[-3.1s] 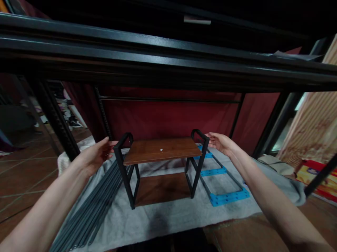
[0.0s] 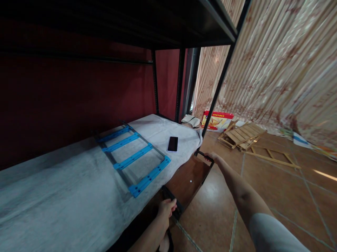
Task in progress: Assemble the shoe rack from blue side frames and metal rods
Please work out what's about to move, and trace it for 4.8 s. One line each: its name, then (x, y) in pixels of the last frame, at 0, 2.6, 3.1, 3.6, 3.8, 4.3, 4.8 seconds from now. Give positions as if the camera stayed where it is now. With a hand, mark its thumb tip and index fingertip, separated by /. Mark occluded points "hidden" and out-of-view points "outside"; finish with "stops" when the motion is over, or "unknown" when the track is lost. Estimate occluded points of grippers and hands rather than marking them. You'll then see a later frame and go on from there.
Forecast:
small wooden shelf with black metal frame: (190, 183) (171, 190) stops
blue and grey ladder-like side frame: (134, 155) (133, 158) (126, 162) (73, 214) (25, 251) (31, 245) (39, 243)

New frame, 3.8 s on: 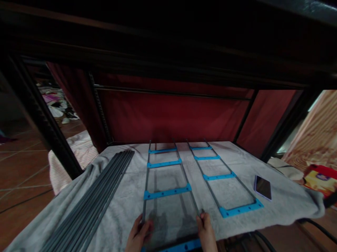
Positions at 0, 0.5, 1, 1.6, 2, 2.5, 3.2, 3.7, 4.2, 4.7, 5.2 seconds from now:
left hand: (147, 219)/(145, 215) (143, 214)/(140, 209) (139, 218)/(139, 212) (140, 219)/(140, 212) (143, 217)/(143, 212) (144, 212)/(142, 208) (145, 216)/(143, 205) (141, 221)/(144, 208) unknown
right hand: (198, 216)/(200, 220) (191, 217)/(191, 216) (190, 219)/(191, 214) (192, 218)/(192, 211) (194, 219)/(193, 211) (194, 216)/(193, 210) (186, 184)/(186, 176) (175, 158)/(177, 153) (174, 157)/(176, 154) (175, 161)/(177, 155) (188, 218)/(191, 201)

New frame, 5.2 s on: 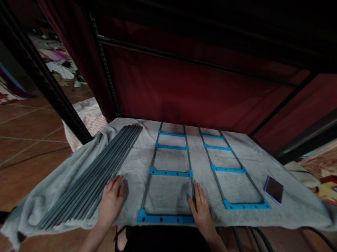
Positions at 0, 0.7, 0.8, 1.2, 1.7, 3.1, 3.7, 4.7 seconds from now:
grey metal rod: hidden hidden (119, 167) (134, 157) (126, 160) hidden (222, 167) (243, 129)
left hand: (124, 185)/(125, 178) (105, 193)/(106, 193) (106, 192)/(108, 191) (120, 187)/(121, 185) (112, 189)/(113, 183) unknown
right hand: (191, 201)/(196, 187) (191, 205)/(193, 192) (191, 205)/(194, 192) (192, 203)/(194, 191) (192, 202)/(194, 191) (195, 199)/(195, 187) (221, 162)/(218, 169) (208, 148)/(209, 157)

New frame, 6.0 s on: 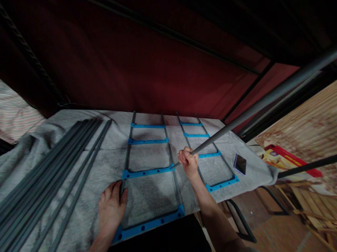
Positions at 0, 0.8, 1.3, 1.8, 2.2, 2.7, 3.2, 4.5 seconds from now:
grey metal rod: (224, 131) (207, 120) (204, 121) (207, 118) stops
grey metal rod: (87, 172) (87, 172) (87, 172) (82, 175) (122, 158) (174, 148) (202, 106) (190, 82)
left hand: (125, 190)/(121, 182) (125, 191)/(121, 183) (121, 192)/(120, 184) (55, 211)/(60, 202) (107, 190)/(112, 181) (142, 167)/(144, 162) (119, 168)/(121, 165) (118, 171)/(121, 167)
right hand: (185, 152)/(187, 161) (179, 146)/(184, 154) (180, 144)/(184, 151) (184, 163)/(187, 149) (195, 155)/(193, 151) (179, 130)/(180, 136) (192, 103)/(192, 111) (174, 95)/(177, 102)

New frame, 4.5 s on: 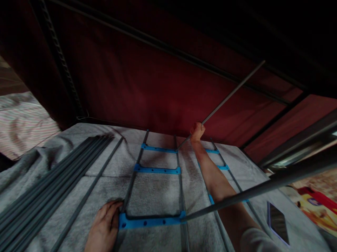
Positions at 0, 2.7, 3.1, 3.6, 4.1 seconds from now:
grey metal rod: (247, 195) (247, 195) (237, 159) (234, 155) (232, 152)
grey metal rod: (217, 109) (203, 105) stops
left hand: (118, 213)/(122, 205) (125, 211)/(126, 204) (131, 214)/(133, 202) (133, 215)/(137, 209) (133, 215)/(138, 208)
right hand: (197, 121)/(199, 128) (196, 143)/(197, 138) (184, 217)/(182, 222) unknown

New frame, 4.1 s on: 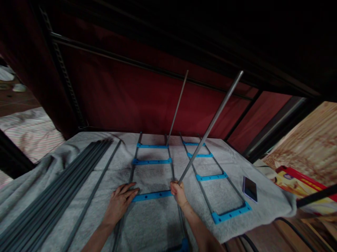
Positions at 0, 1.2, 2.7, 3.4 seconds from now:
grey metal rod: (204, 138) (199, 136) hidden (191, 115)
left hand: (136, 194)/(139, 190) (158, 198)/(169, 191) stops

